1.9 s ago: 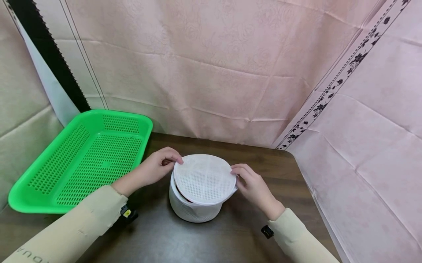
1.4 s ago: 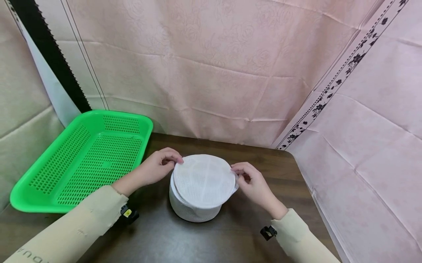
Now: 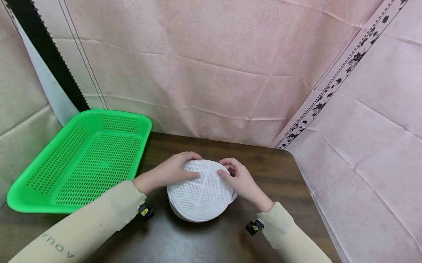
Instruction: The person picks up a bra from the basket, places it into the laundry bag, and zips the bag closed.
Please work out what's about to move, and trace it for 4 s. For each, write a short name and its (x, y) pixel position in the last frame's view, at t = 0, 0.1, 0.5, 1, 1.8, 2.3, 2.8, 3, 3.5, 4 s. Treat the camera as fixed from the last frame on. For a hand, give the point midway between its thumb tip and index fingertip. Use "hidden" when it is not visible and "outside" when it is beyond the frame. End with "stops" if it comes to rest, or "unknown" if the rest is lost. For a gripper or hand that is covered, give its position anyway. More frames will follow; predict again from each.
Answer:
white mesh laundry bag: (200, 191) (200, 192) (199, 194) (198, 195) (194, 182) (194, 186) (196, 189) (195, 190) stops
left hand: (199, 167) (200, 168) (202, 175) (199, 169) (188, 154) (192, 161) (193, 164) stops
right hand: (217, 168) (217, 168) (210, 171) (209, 172) (215, 170) (211, 167) (203, 160) (201, 161) stops

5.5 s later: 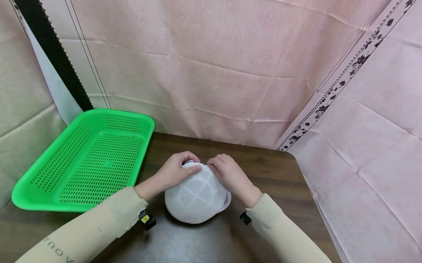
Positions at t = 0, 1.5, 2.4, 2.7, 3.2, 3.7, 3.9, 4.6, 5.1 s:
right hand: (207, 166) (215, 166) (216, 167) (214, 168) (214, 170) (217, 171) (217, 171) (219, 173) (216, 172)

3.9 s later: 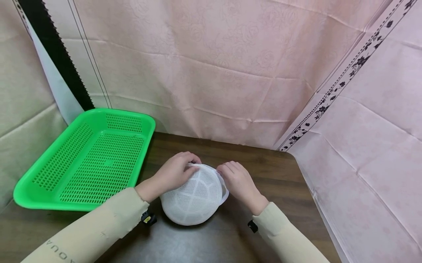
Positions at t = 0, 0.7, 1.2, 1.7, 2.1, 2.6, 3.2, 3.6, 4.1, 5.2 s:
left hand: (198, 167) (197, 165) (205, 171) (203, 170) (203, 170) (200, 166) (198, 164) (197, 163) (194, 160) (208, 173)

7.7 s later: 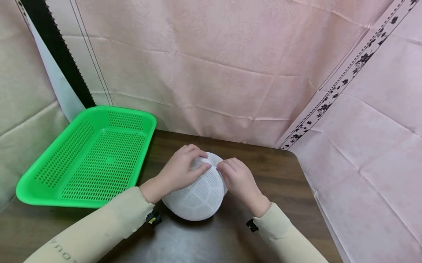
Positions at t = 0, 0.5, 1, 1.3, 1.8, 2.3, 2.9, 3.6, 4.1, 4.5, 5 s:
white mesh laundry bag: (194, 187) (194, 188) (193, 188) (193, 187) (194, 188) (193, 186) (192, 185) (190, 183) (190, 180) stops
left hand: (206, 162) (204, 167) (203, 167) (203, 167) (203, 166) (202, 164) (198, 161) (192, 158) (189, 153) (201, 156) (214, 171)
right hand: (217, 168) (217, 170) (217, 171) (217, 172) (218, 172) (220, 173) stops

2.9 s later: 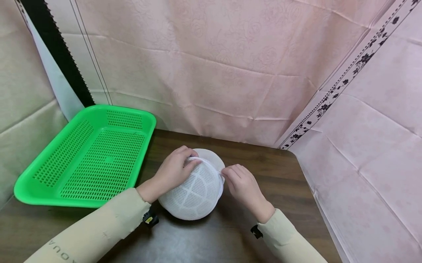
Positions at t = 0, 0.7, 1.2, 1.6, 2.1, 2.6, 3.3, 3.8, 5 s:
white mesh laundry bag: (191, 185) (190, 183) (190, 180) (190, 180) (187, 181) (186, 181) (185, 180) (184, 179) (198, 183)
left hand: (197, 161) (192, 158) (189, 153) (201, 156) (214, 171) (211, 172) (208, 168) (205, 163) (201, 156)

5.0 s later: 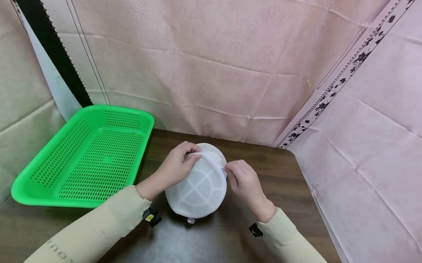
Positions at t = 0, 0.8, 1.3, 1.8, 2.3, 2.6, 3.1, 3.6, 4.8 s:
white mesh laundry bag: (196, 183) (195, 183) (194, 182) (194, 182) (192, 181) (192, 181) (192, 179) (191, 178) (188, 176)
left hand: (199, 156) (209, 168) (208, 171) (208, 170) (206, 168) (206, 168) (202, 165) (200, 163) (212, 172)
right hand: (224, 169) (217, 173) (217, 173) stops

